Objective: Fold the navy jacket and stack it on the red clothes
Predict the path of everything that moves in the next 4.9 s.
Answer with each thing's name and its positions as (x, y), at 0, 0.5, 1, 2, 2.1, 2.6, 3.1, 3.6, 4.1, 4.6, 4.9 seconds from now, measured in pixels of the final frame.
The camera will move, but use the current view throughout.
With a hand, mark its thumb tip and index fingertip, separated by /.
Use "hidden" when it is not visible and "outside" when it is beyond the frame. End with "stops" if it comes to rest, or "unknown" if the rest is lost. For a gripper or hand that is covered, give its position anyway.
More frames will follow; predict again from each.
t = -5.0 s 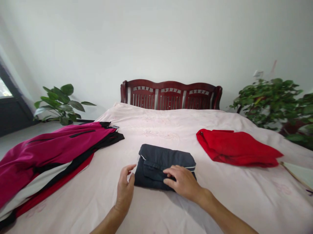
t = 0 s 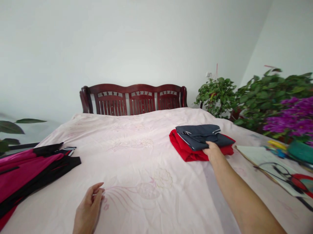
pink and black zip jacket: (22, 172) (22, 172) (22, 172) (22, 172) (22, 172) (22, 172) (22, 172) (22, 172) (22, 172) outside outside
left hand: (102, 189)/(101, 184) (104, 194)/(109, 187) outside/(63, 217) outside/(59, 219) outside/(58, 219) outside/(58, 220) outside/(59, 219) outside/(64, 219) outside outside outside
right hand: (205, 140)/(205, 137) (188, 159)/(191, 155) (171, 178)/(165, 173) (168, 180)/(162, 175) stops

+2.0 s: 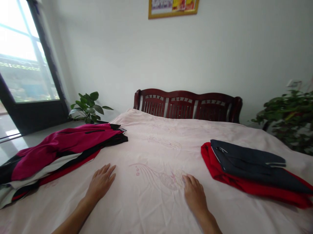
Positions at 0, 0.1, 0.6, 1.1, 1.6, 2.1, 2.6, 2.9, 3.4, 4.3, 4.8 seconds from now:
pink and black zip jacket: (66, 144) (66, 144) (66, 144) (66, 144) (66, 144) (66, 144) (74, 140) (97, 139) (145, 164) (147, 163) (160, 177)
left hand: (113, 174)/(114, 166) (113, 174)/(114, 166) (112, 174)/(114, 166) (113, 173)/(115, 166) (114, 175)/(117, 167) (70, 150)/(63, 141) (60, 135)/(55, 141) (99, 125)/(102, 126) (123, 156)/(129, 146) (135, 167)/(137, 170) (146, 149)/(149, 149)
right hand: (188, 184)/(183, 177) (188, 183)/(182, 176) (187, 182)/(181, 175) (186, 182)/(181, 175) (187, 182)/(181, 175) (187, 182)/(182, 175) (187, 182)/(182, 175) (187, 183)/(182, 176) (185, 181)/(181, 177) (182, 167)/(175, 160) (208, 166)/(208, 160)

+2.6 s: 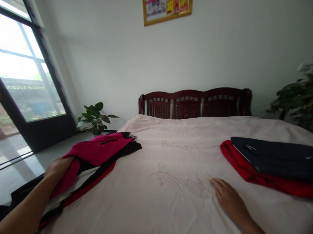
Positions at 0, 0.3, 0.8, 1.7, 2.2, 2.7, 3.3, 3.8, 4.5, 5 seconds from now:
pink and black zip jacket: (90, 153) (116, 151) (168, 172) (170, 171) (188, 186) (187, 186) (183, 185) (188, 183) (164, 164) (165, 163)
left hand: (77, 151)/(73, 158) (117, 136)/(118, 137) (144, 166)/(147, 154) (159, 177)/(161, 180) (167, 155)/(169, 155) (158, 156)/(161, 155) (172, 155)/(171, 159) unknown
right hand: (218, 188)/(210, 180) (218, 189)/(210, 181) (216, 187)/(210, 183) (210, 172)/(200, 164) (239, 168)/(237, 161) unknown

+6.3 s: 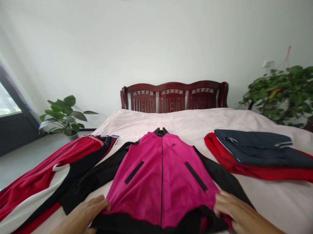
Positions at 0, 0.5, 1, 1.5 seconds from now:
left hand: (87, 228)/(107, 211) outside/(128, 207) (109, 208)/(126, 195) outside/(122, 211)
right hand: (230, 213)/(223, 219) (220, 233)/(196, 206) (220, 202)/(203, 189) (218, 232)/(194, 210)

